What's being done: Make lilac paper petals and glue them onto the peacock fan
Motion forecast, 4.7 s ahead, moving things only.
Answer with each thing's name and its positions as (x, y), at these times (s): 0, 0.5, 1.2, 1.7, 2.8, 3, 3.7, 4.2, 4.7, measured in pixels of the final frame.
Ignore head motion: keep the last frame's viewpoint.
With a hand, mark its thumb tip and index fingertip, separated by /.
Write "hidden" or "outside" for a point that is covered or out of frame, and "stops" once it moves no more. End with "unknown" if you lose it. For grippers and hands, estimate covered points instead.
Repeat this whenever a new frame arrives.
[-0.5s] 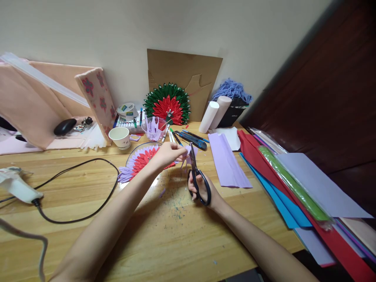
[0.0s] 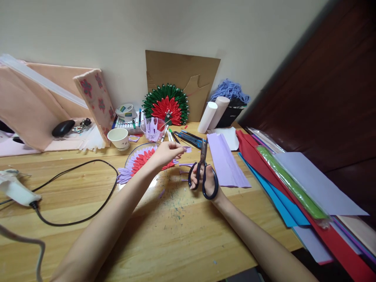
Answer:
black-handled scissors: (203, 164) (212, 162) (209, 163) (196, 173) (197, 166) stops
small lilac paper petal: (187, 150) (198, 165) (194, 161) (185, 154) (172, 130) (168, 127) (172, 128) (174, 128) (177, 128)
left hand: (186, 151)/(187, 154) (197, 164)/(197, 166) (196, 159)/(196, 164) (188, 155)/(186, 160) (172, 126)/(170, 124) (165, 124)/(167, 121) (171, 132)/(173, 128) (170, 135)/(177, 132) (174, 133)/(176, 128)
right hand: (206, 164)/(194, 172) (200, 161)/(200, 166) (209, 158)/(196, 169) (200, 168)/(190, 181) (178, 137)/(177, 132) (175, 133)/(173, 128) (178, 132)/(177, 130) (179, 134)/(177, 132) (181, 134)/(184, 130)

